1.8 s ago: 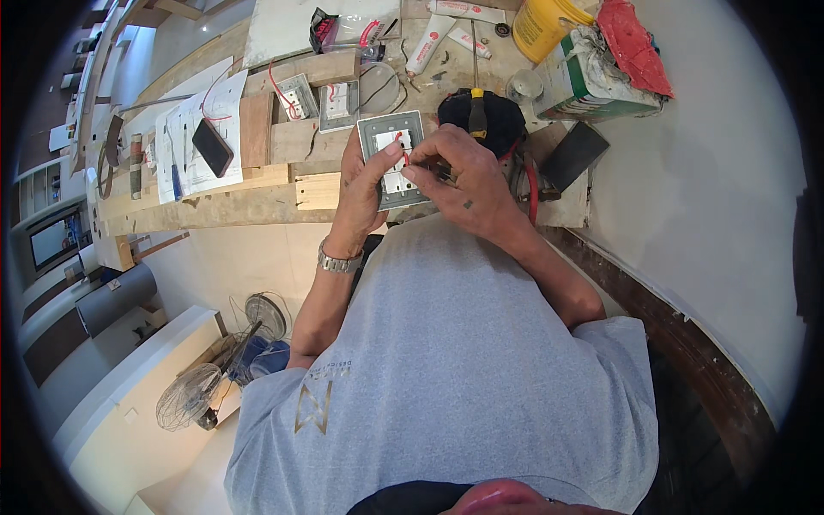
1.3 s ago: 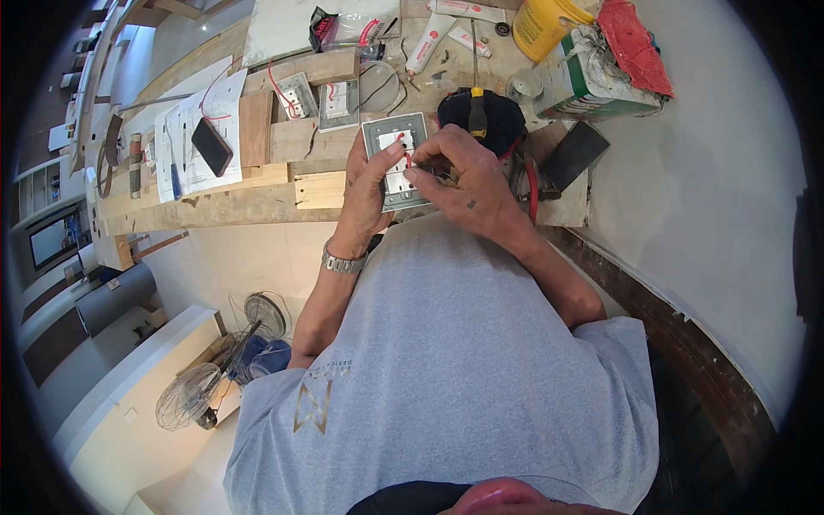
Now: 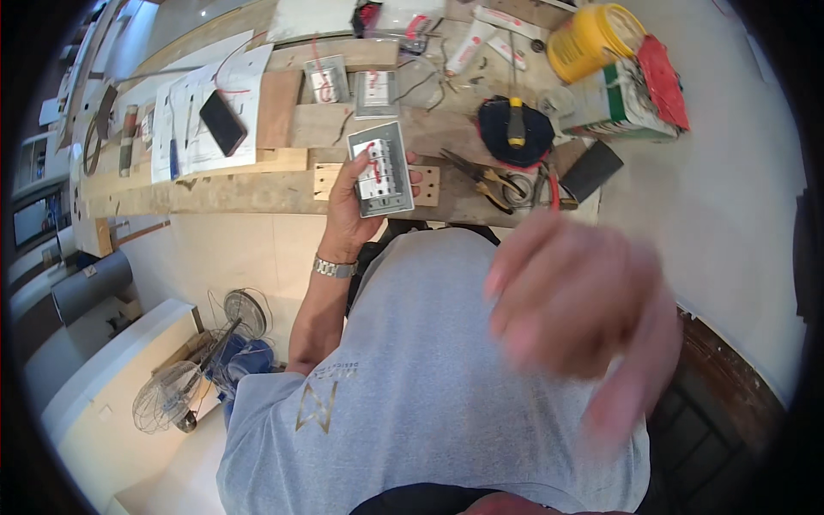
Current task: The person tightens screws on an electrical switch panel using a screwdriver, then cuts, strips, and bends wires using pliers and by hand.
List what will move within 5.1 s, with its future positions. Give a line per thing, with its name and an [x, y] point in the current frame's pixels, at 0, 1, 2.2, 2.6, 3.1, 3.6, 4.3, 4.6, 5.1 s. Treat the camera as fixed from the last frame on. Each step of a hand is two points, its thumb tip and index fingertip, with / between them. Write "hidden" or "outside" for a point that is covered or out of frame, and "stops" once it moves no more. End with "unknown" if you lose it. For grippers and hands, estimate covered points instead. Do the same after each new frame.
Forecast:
grey and white switch panel: [381, 170] [346, 178] [302, 178] [282, 168] [289, 176] [311, 176] [312, 169] [327, 161] [332, 159]
short bent red wire: [371, 148] [331, 158] [290, 161] [271, 152] [276, 163] [305, 158] [308, 149] [335, 146] [348, 149]
left hand: [357, 153]/[393, 141] [318, 163]/[352, 142] [279, 166]/[308, 144] [257, 159]/[288, 133] [267, 166]/[290, 144] [284, 160]/[318, 141] [288, 153]/[319, 136] [315, 153]/[325, 135] [333, 151]/[334, 138]
right hand: [524, 271]/[507, 247] [526, 171]/[529, 163] [469, 147]/[472, 139] [395, 185]/[395, 174] [473, 143]/[474, 132] [419, 159]/[417, 149] [385, 175]/[383, 166] [340, 156]/[349, 151] [356, 149]/[361, 162]

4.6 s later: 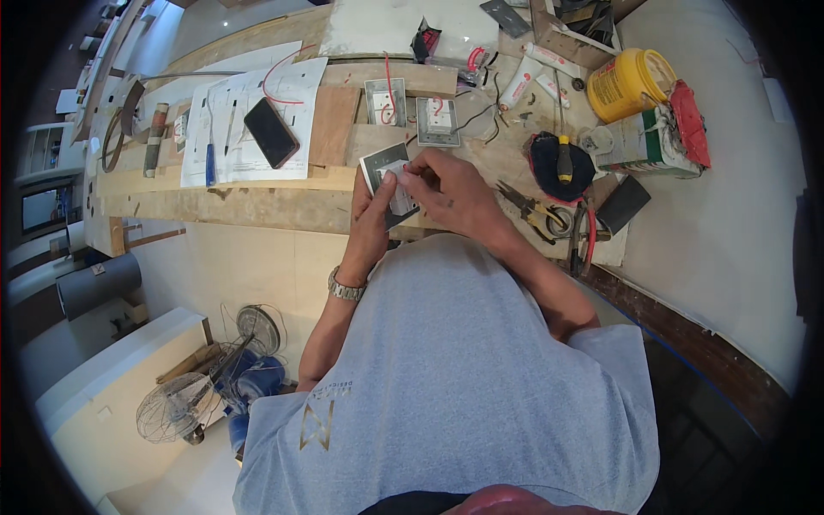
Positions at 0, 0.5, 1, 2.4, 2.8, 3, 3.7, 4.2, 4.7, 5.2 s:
grey and white switch panel: [393, 183] [399, 181] [369, 184] [385, 173] [379, 178] [377, 183] [363, 189] [410, 193] [488, 246] [456, 256]
short bent red wire: [404, 169] [421, 173] hidden hidden hidden hidden [461, 160] stops
left hand: [383, 173]/[390, 156] [403, 173]/[401, 160] [344, 168]/[375, 152] [391, 169]/[386, 150] [361, 161]/[382, 147] [344, 166]/[386, 149] [343, 184]/[363, 156] [383, 190]/[422, 163] [484, 260]/[506, 224] [443, 265]/[481, 228]
right hand: [411, 179]/[416, 175] [430, 174]/[432, 188] [473, 161]/[482, 165] [414, 182]/[423, 180] [414, 187]/[418, 187] [438, 175]/[438, 175] [454, 199]/[456, 198] [429, 196]/[420, 204] [417, 197]/[402, 201] [409, 194]/[392, 193]

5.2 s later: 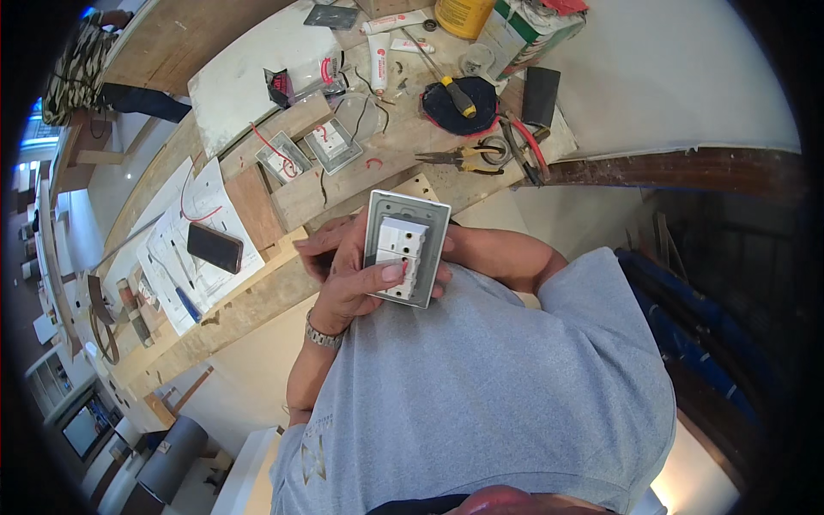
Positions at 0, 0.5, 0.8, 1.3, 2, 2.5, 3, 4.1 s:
grey and white switch panel: [404, 248] [303, 256] [329, 237] [331, 231] [319, 241] [318, 221] [302, 231] [297, 243]
yellow and grey screwdriver: [447, 81] [447, 81] [447, 81] [447, 81] [447, 81] [449, 80] [469, 84] [429, 211]
left hand: [394, 264]/[413, 209] [283, 255]/[299, 223] [311, 234]/[328, 207] [312, 225]/[326, 203] [299, 239]/[311, 216] [299, 219]/[310, 195] [294, 228]/[293, 202] [281, 247]/[285, 222]
right hand: [343, 221]/[331, 230] [469, 173]/[471, 171] [502, 155]/[505, 146] [508, 133]/[511, 127] [521, 131]/[523, 127] [460, 109]/[473, 91] [499, 105]/[489, 104] [451, 200]/[451, 203]

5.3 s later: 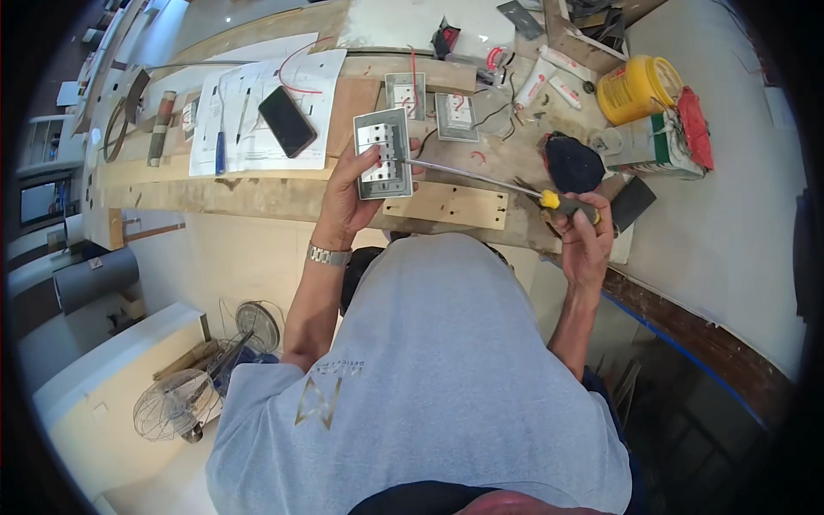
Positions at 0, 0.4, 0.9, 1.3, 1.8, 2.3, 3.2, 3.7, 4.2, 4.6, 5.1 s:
grey and white switch panel: [382, 154] [375, 158] [371, 159] [368, 163] [374, 165] [372, 165] [354, 167] [351, 175] [342, 185] [334, 184] [329, 186]
yellow and grey screwdriver: [541, 196] [532, 189] [532, 182] [539, 186] [544, 177] [540, 179] [525, 174] [514, 201] [497, 226] [493, 228] [479, 222]
left hand: [372, 148]/[391, 123] [359, 148]/[382, 125] [362, 161]/[377, 123] [359, 164]/[372, 126] [358, 167]/[376, 130] [363, 168]/[377, 129] [360, 170]/[354, 134] [358, 180]/[352, 142] [342, 193]/[344, 150] [334, 192]/[340, 151] [329, 188]/[333, 156]
right hand: [575, 214]/[581, 196] [573, 204]/[578, 185] [573, 195]/[578, 175] [584, 206]/[593, 182] [588, 197]/[596, 175] [587, 189]/[590, 172] [578, 172]/[570, 167] [557, 194]/[539, 198] [522, 239]/[512, 225] [518, 246]/[509, 219] [504, 243]/[493, 213]

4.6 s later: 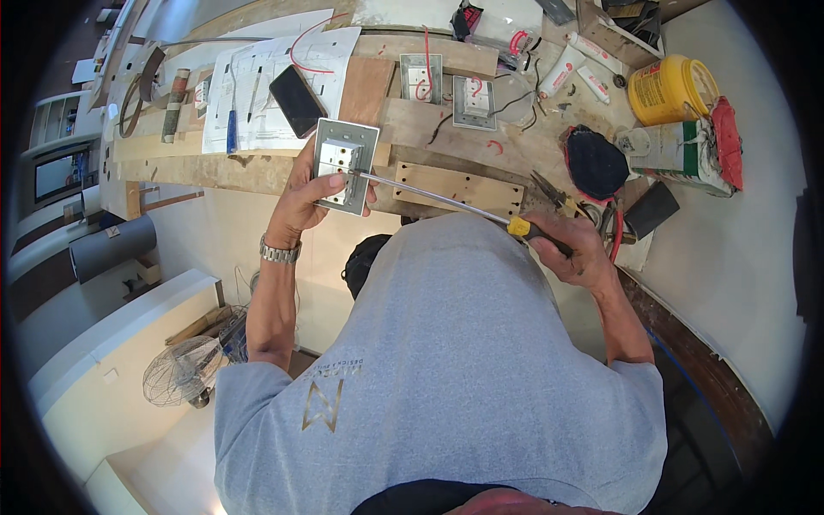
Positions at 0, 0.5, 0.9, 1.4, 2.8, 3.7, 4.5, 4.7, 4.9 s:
grey and white switch panel: [344, 166] [340, 166] [351, 170] [356, 161] [384, 159] [397, 156] stops
yellow and grey screwdriver: [509, 223] [494, 216] [503, 221] [516, 196] [548, 173] [562, 170] stops
left hand: [343, 175]/[353, 131] [340, 169]/[347, 134] [355, 174]/[360, 138] [356, 164]/[364, 135] [366, 137]/[394, 131] [389, 137]/[406, 125] stops
right hand: [532, 245]/[526, 216] [518, 240]/[509, 208] [515, 235]/[512, 230] [556, 189]/[532, 189] [591, 180]/[594, 171] [605, 174]/[601, 161] [614, 182]/[605, 169] [599, 177]/[597, 168] [615, 174]/[606, 164]

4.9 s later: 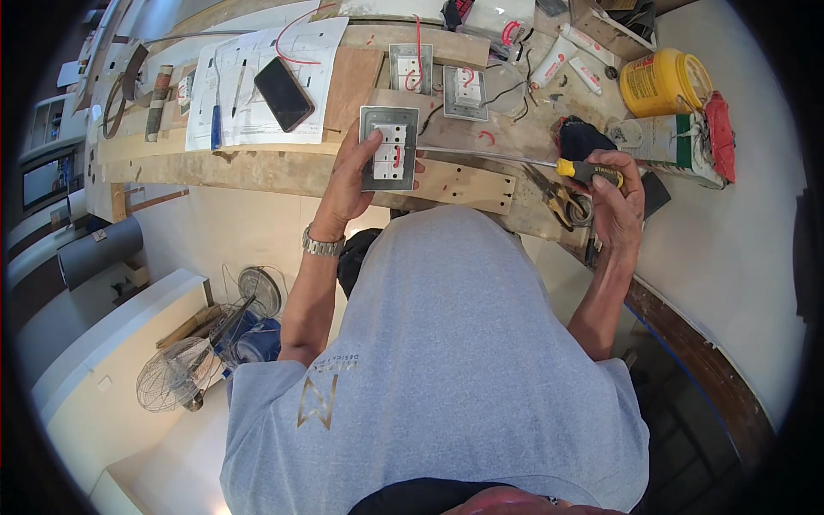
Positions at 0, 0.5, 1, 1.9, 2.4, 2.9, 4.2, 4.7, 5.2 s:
right hand: [610, 165]/[601, 155] [597, 164]/[596, 154] [595, 164]/[592, 154] [595, 155]/[587, 152] [586, 168]/[583, 164] [586, 172]/[586, 164] [583, 179]/[588, 168] [600, 166]/[596, 155] [594, 162]/[591, 154]

